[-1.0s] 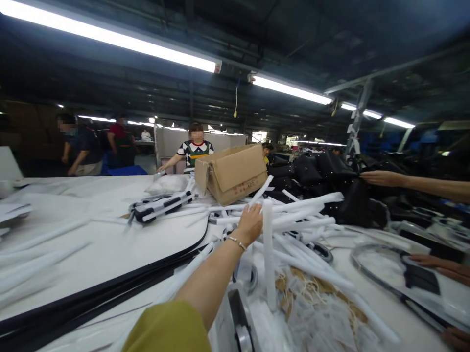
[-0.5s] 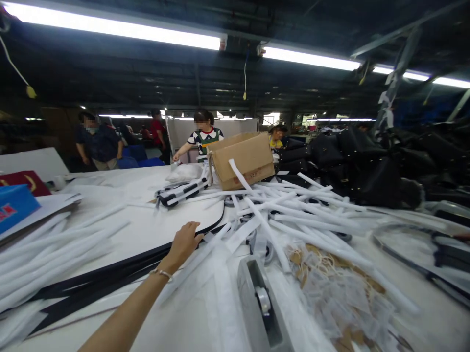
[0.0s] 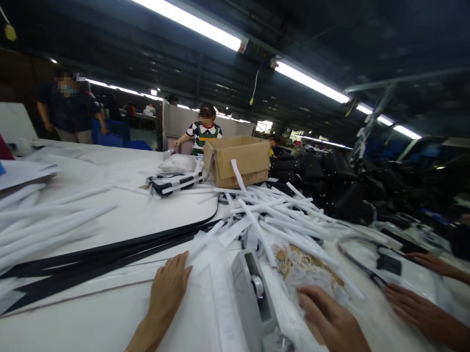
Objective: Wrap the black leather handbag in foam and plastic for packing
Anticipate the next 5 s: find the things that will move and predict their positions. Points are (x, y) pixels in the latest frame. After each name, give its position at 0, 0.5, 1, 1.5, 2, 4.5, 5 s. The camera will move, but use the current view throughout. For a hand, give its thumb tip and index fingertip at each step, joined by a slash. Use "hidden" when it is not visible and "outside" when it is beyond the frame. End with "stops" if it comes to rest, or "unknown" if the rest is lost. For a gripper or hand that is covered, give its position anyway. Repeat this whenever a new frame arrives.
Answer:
white foam tube: (200, 246) (190, 237) (199, 233) (190, 245) (188, 242) hidden hidden
white foam tube: hidden hidden (262, 208) (257, 195) (192, 241) hidden hidden
left hand: (185, 266)/(187, 253) (166, 257)/(175, 244) (173, 250)/(181, 241) (173, 252)/(184, 244) (173, 251)/(180, 240) unknown

